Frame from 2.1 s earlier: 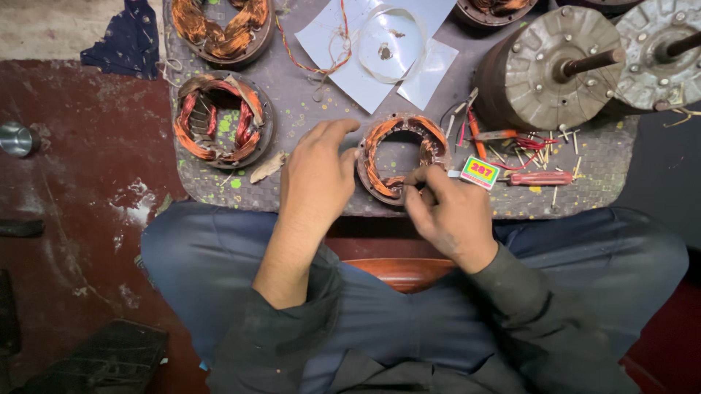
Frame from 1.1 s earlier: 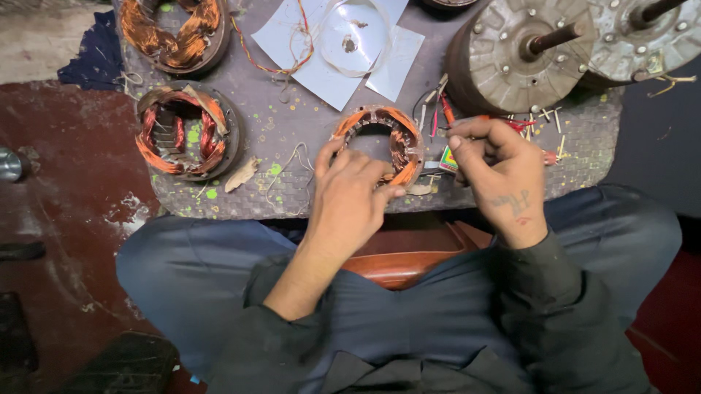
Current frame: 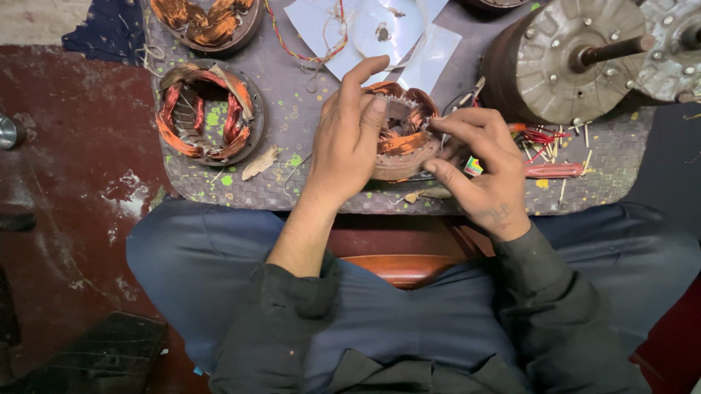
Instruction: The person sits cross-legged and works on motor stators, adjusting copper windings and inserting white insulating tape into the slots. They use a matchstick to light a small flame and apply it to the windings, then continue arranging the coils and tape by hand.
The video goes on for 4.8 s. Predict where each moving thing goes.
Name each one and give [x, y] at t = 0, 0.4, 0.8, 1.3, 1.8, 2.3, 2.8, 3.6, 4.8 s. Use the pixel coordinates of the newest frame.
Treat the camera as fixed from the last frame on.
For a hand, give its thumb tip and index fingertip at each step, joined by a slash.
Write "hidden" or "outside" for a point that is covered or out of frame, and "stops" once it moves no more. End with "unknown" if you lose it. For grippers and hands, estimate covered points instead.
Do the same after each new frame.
copper-wound motor stator with white insulation: [394, 132] [401, 137] [402, 137] [414, 188] [469, 185] [454, 184] [463, 193] [460, 202] [466, 206]
left hand: [382, 99]/[381, 62] [398, 104]/[395, 66] [398, 101]/[393, 67] [397, 132]/[393, 103] [387, 168]/[389, 114] [407, 221]/[424, 157] [454, 293]/[408, 125] [508, 289]/[406, 168] [505, 263]/[456, 210]
right hand: [427, 164]/[437, 124] [417, 178]/[426, 136] [406, 197]/[422, 136] [401, 239]/[444, 181] [462, 253]/[534, 189] [463, 279]/[525, 196] [515, 220]/[526, 191] [553, 213]/[493, 219] [556, 233]/[499, 236]

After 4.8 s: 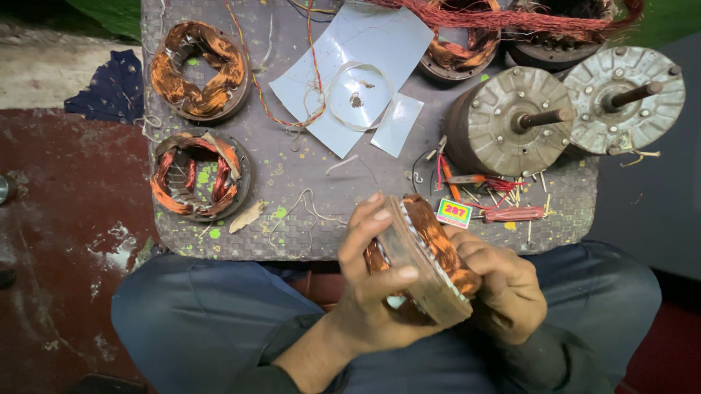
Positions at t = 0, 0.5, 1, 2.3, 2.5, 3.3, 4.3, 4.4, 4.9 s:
copper-wound motor stator with white insulation: [422, 260] [455, 231] [461, 248] [476, 266] [474, 267] [455, 245] [428, 269] [423, 272] [422, 273]
left hand: [462, 312]/[404, 268] [469, 333]/[392, 231] [469, 328]/[408, 206] [456, 308]/[451, 308] [465, 314]/[450, 305] [458, 311]/[409, 241] [444, 329]/[367, 221] [442, 328]/[367, 229] [449, 326]/[376, 231]
right hand: [498, 283]/[456, 286] [525, 191]/[466, 203] [512, 222]/[482, 255] [485, 235]/[461, 225] [482, 236]/[456, 220] [471, 230]/[444, 249] [485, 233]/[417, 230] [484, 234]/[431, 230] [486, 236]/[424, 234]

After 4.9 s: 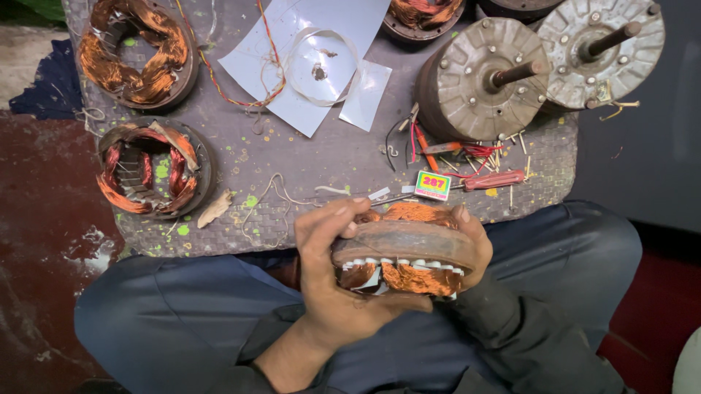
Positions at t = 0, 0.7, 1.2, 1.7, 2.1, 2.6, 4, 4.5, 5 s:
copper-wound motor stator with white insulation: [402, 251] [365, 212] [362, 216] [352, 208] [389, 204] [402, 213] [408, 207] [384, 194] [387, 190]
left hand: [430, 304]/[344, 213] [339, 231]/[312, 179] [356, 223]/[318, 169] [349, 206]/[291, 151] [406, 262]/[294, 167] [412, 298]/[318, 179] [408, 268]/[423, 253] [348, 236]/[296, 179] [347, 207]/[330, 168]
right hand: [466, 206]/[403, 209] [454, 201]/[408, 162] [389, 221]/[407, 174] [372, 237]/[393, 164] [411, 194]/[409, 163] [419, 196]/[402, 176] [431, 185]/[399, 169] [417, 192]/[407, 155] [415, 185]/[409, 150]

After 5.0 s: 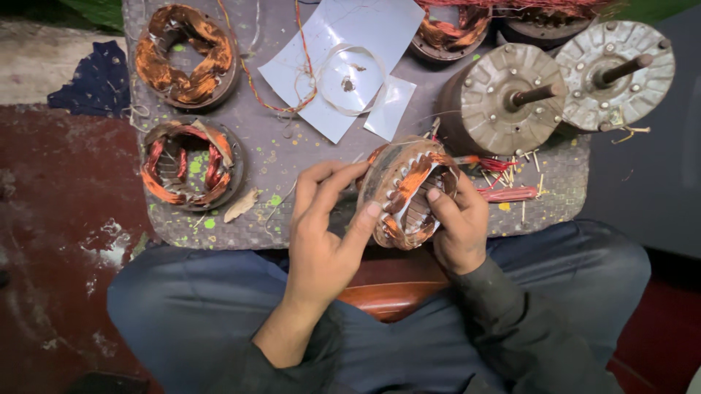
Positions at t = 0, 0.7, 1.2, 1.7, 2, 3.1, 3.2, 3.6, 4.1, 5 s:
copper-wound motor stator with white insulation: [409, 194] [397, 206] [392, 208] [389, 205] [391, 193] [374, 189] [371, 183] [368, 176] [366, 175] [354, 175]
left hand: [373, 206]/[360, 168] [345, 189]/[353, 133] [354, 175]/[366, 161] [328, 157]/[342, 134] [298, 162]/[294, 139] [330, 178]/[313, 149] [320, 176]/[295, 149] [318, 175]/[302, 148] [313, 169]/[311, 149] [316, 172]/[307, 152]
right hand: [434, 192]/[429, 159] [425, 201]/[413, 168] [422, 198]/[417, 167] [417, 197]/[415, 162] [418, 185]/[425, 156] [395, 178]/[404, 151] [394, 172]/[404, 146] [394, 166]/[403, 141] [330, 215]/[333, 195] [315, 202]/[310, 188]

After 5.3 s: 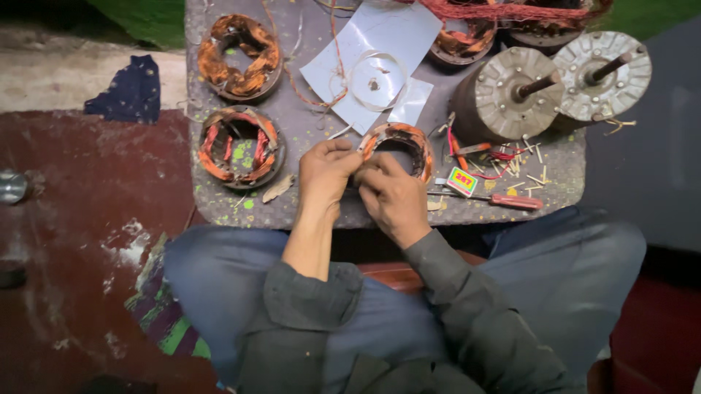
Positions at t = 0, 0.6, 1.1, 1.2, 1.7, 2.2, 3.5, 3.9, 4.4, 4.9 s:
copper-wound motor stator with white insulation: [395, 156] [402, 160] [402, 156] [401, 160] [418, 178] [424, 180] [410, 208] [412, 213] [412, 218] [413, 220]
thin white insulating sleeve: [341, 131] [354, 131] [352, 133] [358, 147] [362, 174] [373, 179] hidden [365, 187] [371, 204] [373, 203]
red-handled screwdriver: [503, 200] [510, 221] stops
left hand: [359, 157]/[350, 144] [339, 132]/[333, 123] [330, 126]/[330, 123] [328, 128]/[336, 136] [382, 164]/[390, 135] [391, 180]/[394, 139] [404, 200]/[433, 195] [356, 128]/[405, 116] [360, 180]/[411, 167] [356, 171]/[410, 153]
right hand: [359, 189]/[356, 179] [392, 212]/[394, 180] [408, 205]/[406, 176] [411, 212]/[418, 180] [450, 216]/[438, 199] [456, 219]/[450, 207] [440, 265]/[473, 168] [446, 222]/[460, 195] stops

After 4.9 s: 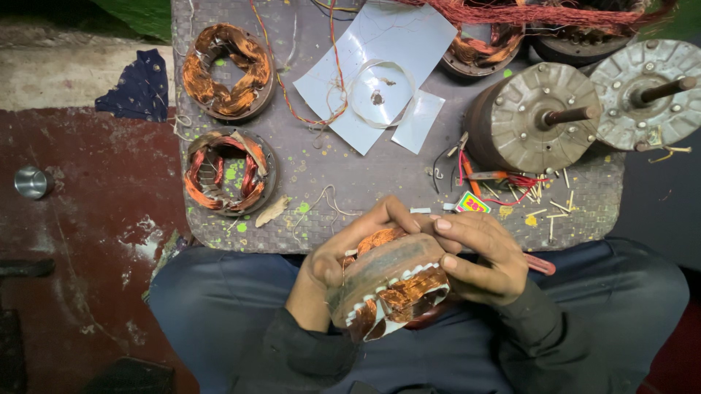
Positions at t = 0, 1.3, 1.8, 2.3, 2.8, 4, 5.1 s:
copper-wound motor stator with white insulation: [389, 285] [398, 188] [392, 179] [389, 180] stops
thin white insulating sleeve: [350, 253] hidden hidden hidden [371, 231] [363, 246] [439, 236]
left hand: [325, 230]/[397, 198] [330, 179]/[356, 145] [347, 185]/[350, 154] [344, 199]/[342, 163] [355, 209]/[336, 198] [261, 173]/[247, 148] [349, 204]/[336, 195]
right hand: [434, 267]/[445, 257] [448, 193]/[438, 161] [436, 173]/[432, 148] [444, 196]/[438, 163] [410, 227]/[426, 228] [377, 249]/[382, 241] [440, 249]/[447, 239]

